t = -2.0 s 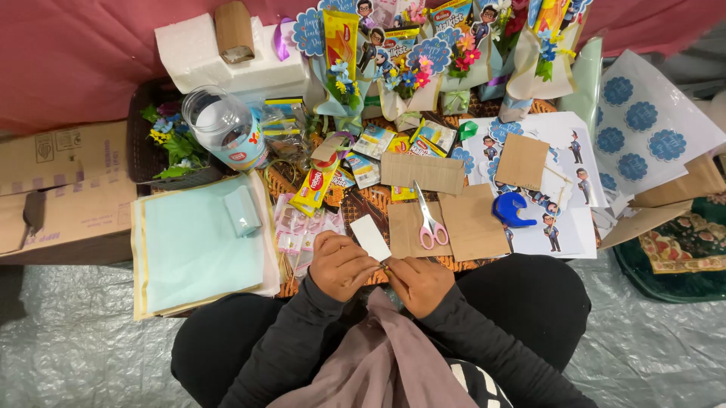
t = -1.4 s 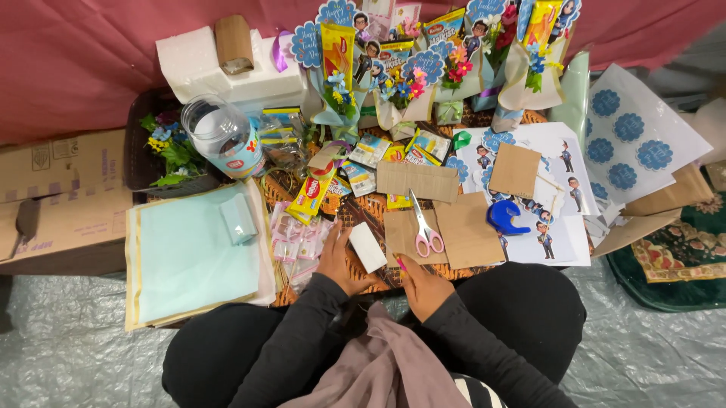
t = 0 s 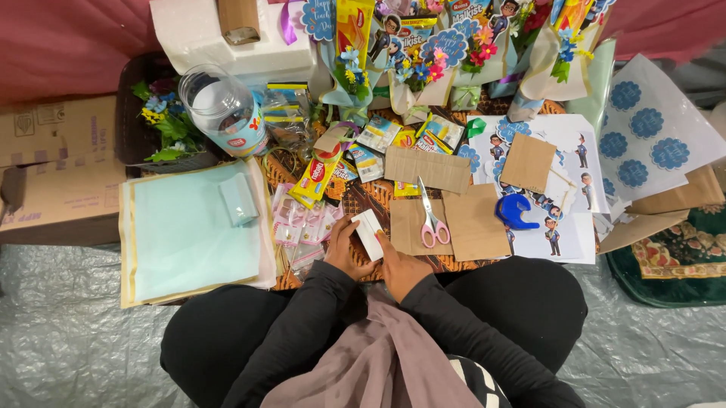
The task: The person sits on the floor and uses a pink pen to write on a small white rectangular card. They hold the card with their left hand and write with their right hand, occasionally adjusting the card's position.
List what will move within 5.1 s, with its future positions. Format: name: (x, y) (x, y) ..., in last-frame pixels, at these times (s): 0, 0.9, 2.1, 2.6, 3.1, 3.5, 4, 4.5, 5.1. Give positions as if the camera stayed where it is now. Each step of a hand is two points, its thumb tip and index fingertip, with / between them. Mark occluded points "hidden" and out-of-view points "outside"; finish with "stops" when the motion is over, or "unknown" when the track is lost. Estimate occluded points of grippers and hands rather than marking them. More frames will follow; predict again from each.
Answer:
pink-handled pen-like knife: (378, 240) hidden hidden hidden hidden hidden (386, 255) stops

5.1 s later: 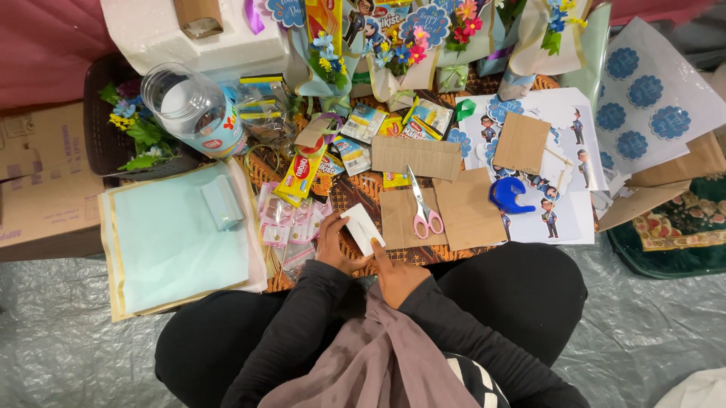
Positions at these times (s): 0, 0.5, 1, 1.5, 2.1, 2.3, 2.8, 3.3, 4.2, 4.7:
right hand: (382, 268)/(374, 237) (381, 271)/(373, 241) (386, 274)/(377, 244) (391, 279)/(382, 250) (393, 283)/(383, 253) (389, 279)/(381, 249) (393, 281)/(382, 251) (395, 281)/(385, 254) (400, 286)/(391, 257) (397, 280)/(392, 252)

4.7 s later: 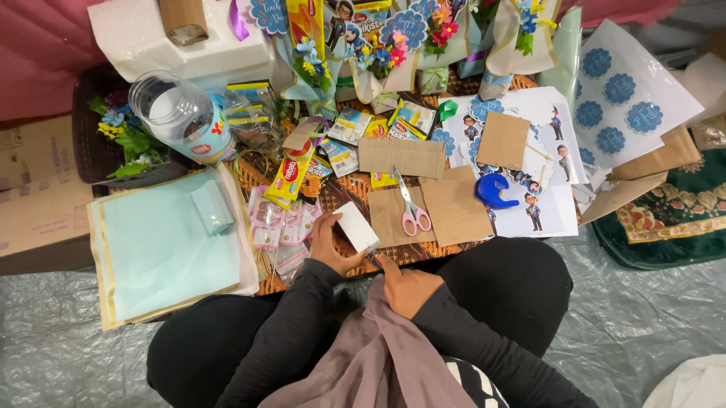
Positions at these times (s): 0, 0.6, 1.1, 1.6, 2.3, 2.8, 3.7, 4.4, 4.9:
pink-handled pen-like knife: (375, 261) (374, 253) (381, 252) (381, 249) (387, 253) (393, 252) (374, 249) stops
left hand: (366, 251)/(340, 213) (373, 247)/(366, 220) (381, 246)/(374, 218) (380, 244)/(372, 215) (375, 238)/(365, 208) (362, 247)/(344, 217) (366, 243)/(346, 222) stops
right hand: (389, 279)/(383, 252) (382, 259)/(385, 259) (390, 258)/(393, 261) (387, 254)/(388, 251) (398, 259)/(394, 248) (399, 264)/(396, 247) (382, 259)/(380, 247) stops

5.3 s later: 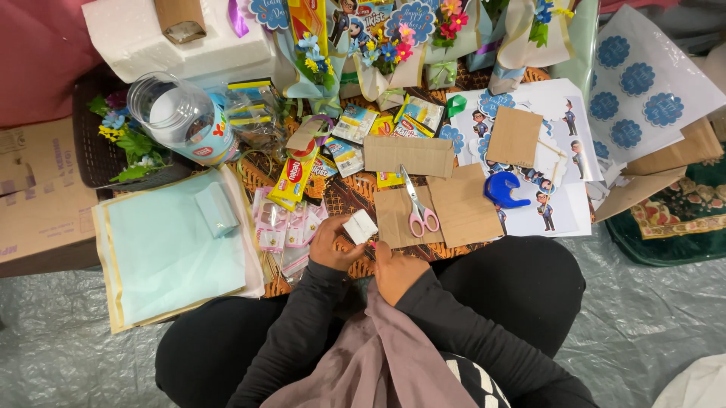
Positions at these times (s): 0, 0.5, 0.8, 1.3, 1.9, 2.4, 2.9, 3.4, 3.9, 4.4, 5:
pink-handled pen-like knife: (374, 245) (375, 244) (372, 243) (371, 241) (373, 242) (372, 243) (372, 245) (371, 240) (369, 240) (362, 240) (355, 226)
left hand: (363, 238)/(347, 218) (365, 237)/(347, 216) (363, 235)/(345, 216) (363, 235)/(343, 214) (363, 238)/(343, 214) (364, 239)/(344, 215) (364, 240)/(341, 220) (359, 234)/(339, 214) stops
right hand: (379, 262)/(384, 248) (380, 262)/(384, 254) (379, 261)/(384, 255) (377, 258)/(382, 251) (381, 259)/(384, 252) (379, 258)/(383, 252) (380, 263)/(387, 260) (377, 256)/(382, 255) (377, 257)/(383, 259) (371, 253)/(376, 255) (365, 241)/(364, 224)

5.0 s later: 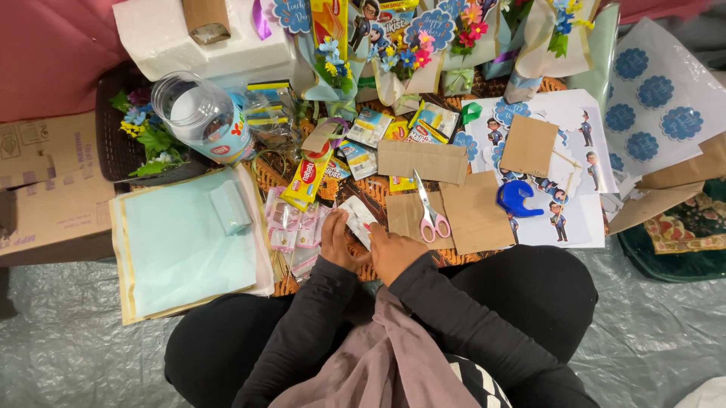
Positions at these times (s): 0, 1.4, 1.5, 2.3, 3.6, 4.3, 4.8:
small white foam block: (360, 220) (364, 231) (365, 230) (365, 232) stops
pink-handled pen-like knife: (366, 227) (364, 232) (365, 231) (369, 238) (372, 242) (376, 246) (381, 250)
left hand: (373, 238)/(346, 212) (373, 253)/(346, 217) (373, 254)/(346, 217) (375, 252)/(346, 216) stops
right hand: (375, 241)/(375, 225) (374, 244)/(371, 231) (374, 243)/(372, 231) (379, 251)/(377, 238) (380, 256)/(380, 245) (385, 259)/(385, 247) (388, 262)/(387, 250)

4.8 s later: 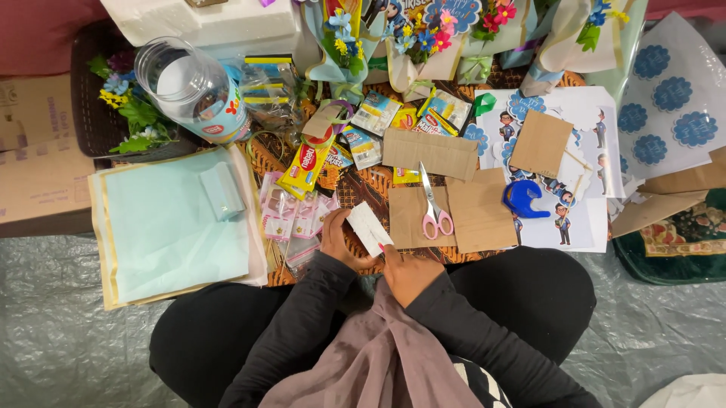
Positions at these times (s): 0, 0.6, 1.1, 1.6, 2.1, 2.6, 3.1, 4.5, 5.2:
pink-handled pen-like knife: (382, 247) (385, 251) (386, 251) (388, 258) stops
left hand: (379, 251)/(349, 210) (382, 249)/(349, 208) (382, 249)/(344, 205) (382, 248)/(347, 205) (382, 249)/(346, 206) (381, 249)/(348, 204) (379, 248)/(344, 206) (381, 240)/(364, 207) (376, 246)/(350, 195)
right hand: (390, 260)/(389, 248) (392, 264)/(393, 252) (394, 264)/(393, 251) (399, 270)/(396, 257) (400, 275)/(398, 259) (401, 275)/(399, 259) (394, 268)/(399, 266) (401, 273)/(402, 263) (397, 273)/(398, 265)

